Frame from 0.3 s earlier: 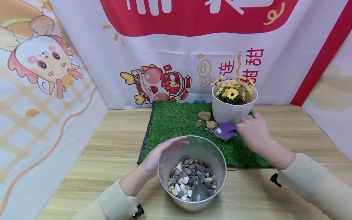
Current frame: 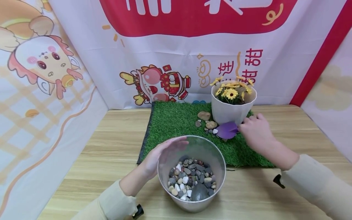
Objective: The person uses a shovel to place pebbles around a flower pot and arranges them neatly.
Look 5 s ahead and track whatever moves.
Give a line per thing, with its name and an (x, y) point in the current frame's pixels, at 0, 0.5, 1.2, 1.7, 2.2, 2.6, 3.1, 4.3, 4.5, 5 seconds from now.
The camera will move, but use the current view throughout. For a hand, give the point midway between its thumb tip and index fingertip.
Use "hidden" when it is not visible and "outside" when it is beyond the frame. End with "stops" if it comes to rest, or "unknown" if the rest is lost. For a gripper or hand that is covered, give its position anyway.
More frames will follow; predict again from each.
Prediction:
purple garden shovel: (229, 130) (236, 130) (230, 120) (211, 129) (196, 152) (196, 151) (205, 171) (201, 180) (199, 181) (191, 181)
right hand: (241, 129) (245, 128) (245, 118) (230, 125) (209, 141) (207, 141) (215, 159) (211, 170) (203, 171) (197, 170)

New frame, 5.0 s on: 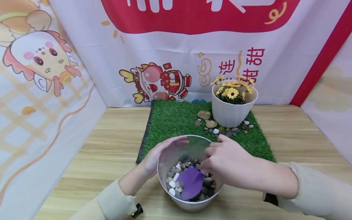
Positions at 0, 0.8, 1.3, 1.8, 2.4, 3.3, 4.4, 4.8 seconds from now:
purple garden shovel: (192, 182) (190, 165) (189, 165) (190, 164) (207, 148) (233, 130) (257, 137) (259, 135)
scoop of small pale pebbles: (178, 188) (170, 170) (170, 167) (170, 166) (184, 146) (215, 125) (242, 133) (243, 135)
right hand: (198, 170) (203, 156) (204, 156) (208, 156) (224, 145) (249, 130) (269, 135) (270, 133)

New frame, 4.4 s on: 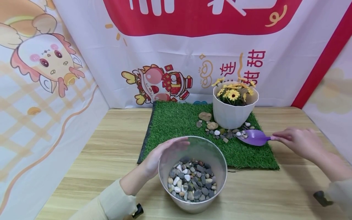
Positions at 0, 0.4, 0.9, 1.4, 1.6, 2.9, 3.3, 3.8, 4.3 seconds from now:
purple garden shovel: (257, 138) (260, 137) (264, 134) (269, 129) (270, 128) (215, 134) (200, 151) (198, 156) (192, 166)
right hand: (270, 136) (271, 134) (277, 133) (283, 127) (284, 127) (237, 131) (215, 143) (209, 148) (204, 159)

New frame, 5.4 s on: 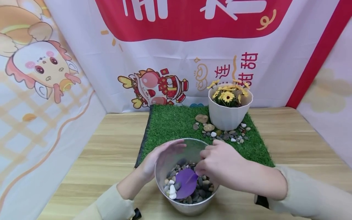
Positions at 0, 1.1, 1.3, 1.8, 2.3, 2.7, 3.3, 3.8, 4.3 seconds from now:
purple garden shovel: (188, 182) (189, 171) (190, 169) (198, 164) (206, 149) (217, 136) (238, 130) (247, 136) (254, 138)
scoop of white and gray pebbles: (173, 189) (170, 175) (171, 172) (179, 165) (186, 147) (198, 132) (219, 125) (230, 131) (239, 134)
right hand: (194, 173) (203, 162) (206, 161) (212, 158) (224, 146) (232, 135) (255, 129) (261, 136) (267, 137)

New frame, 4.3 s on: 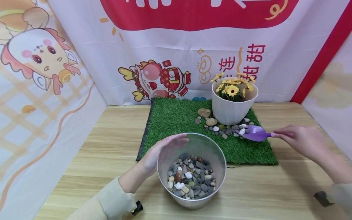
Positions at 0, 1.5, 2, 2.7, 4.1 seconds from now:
purple garden shovel: (258, 134) (275, 132) (271, 131) (264, 127) (252, 134)
scoop of white and gray pebbles: (243, 130) (255, 130) (253, 130) stops
right hand: (271, 133) (290, 132) (285, 131) (276, 126) (262, 132)

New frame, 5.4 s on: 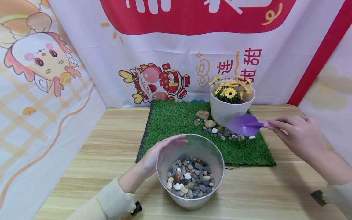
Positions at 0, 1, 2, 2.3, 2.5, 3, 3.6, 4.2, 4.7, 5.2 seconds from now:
purple garden shovel: (248, 125) (199, 141) (191, 171) (189, 170) (189, 174) (189, 168) (190, 163) (201, 151) (209, 133) (212, 123)
scoop of brown and mixed pebbles: hidden hidden hidden hidden (174, 180) (172, 175) (169, 169) (180, 155) (189, 133) (195, 121)
right hand: (266, 125) (216, 130) (204, 162) (200, 162) (197, 167) (199, 159) (204, 154) (215, 146) (225, 130) (227, 122)

